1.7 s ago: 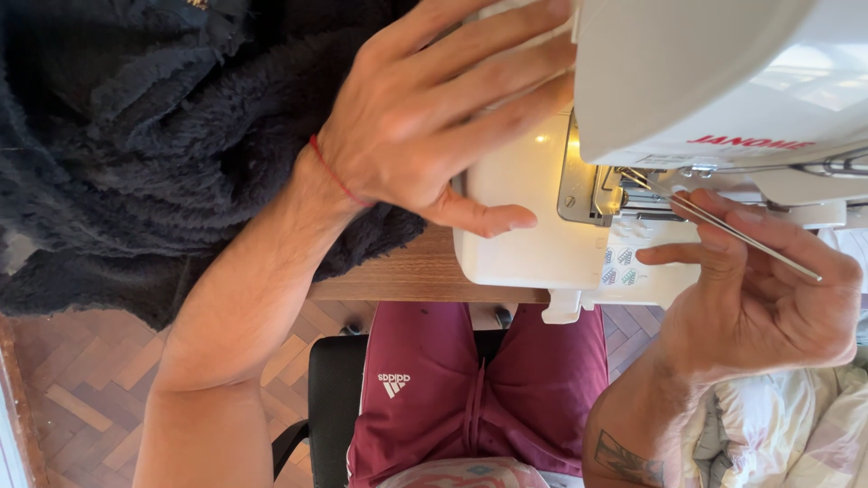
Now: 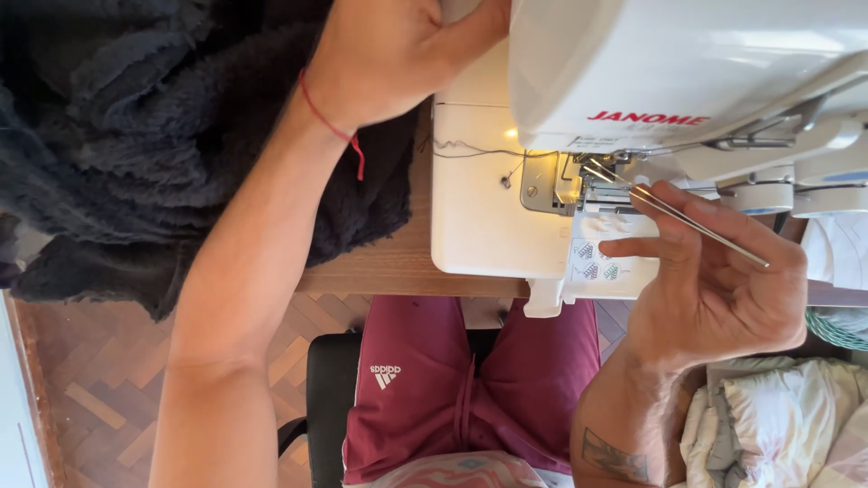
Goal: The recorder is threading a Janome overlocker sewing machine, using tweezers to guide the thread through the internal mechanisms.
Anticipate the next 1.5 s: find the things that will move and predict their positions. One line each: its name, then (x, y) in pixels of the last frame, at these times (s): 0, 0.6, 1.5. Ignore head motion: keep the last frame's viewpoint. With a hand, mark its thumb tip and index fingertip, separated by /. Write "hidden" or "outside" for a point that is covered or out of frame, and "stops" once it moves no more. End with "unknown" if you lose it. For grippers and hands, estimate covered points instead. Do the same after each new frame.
metal tweezers: (678, 216) (656, 200) (645, 207)
left hand: (514, 12)/(522, 24) (499, 32)/(499, 31) (493, 31)/(490, 26)
right hand: (697, 205)/(708, 212) (668, 190)/(688, 191) (655, 201)/(680, 202)

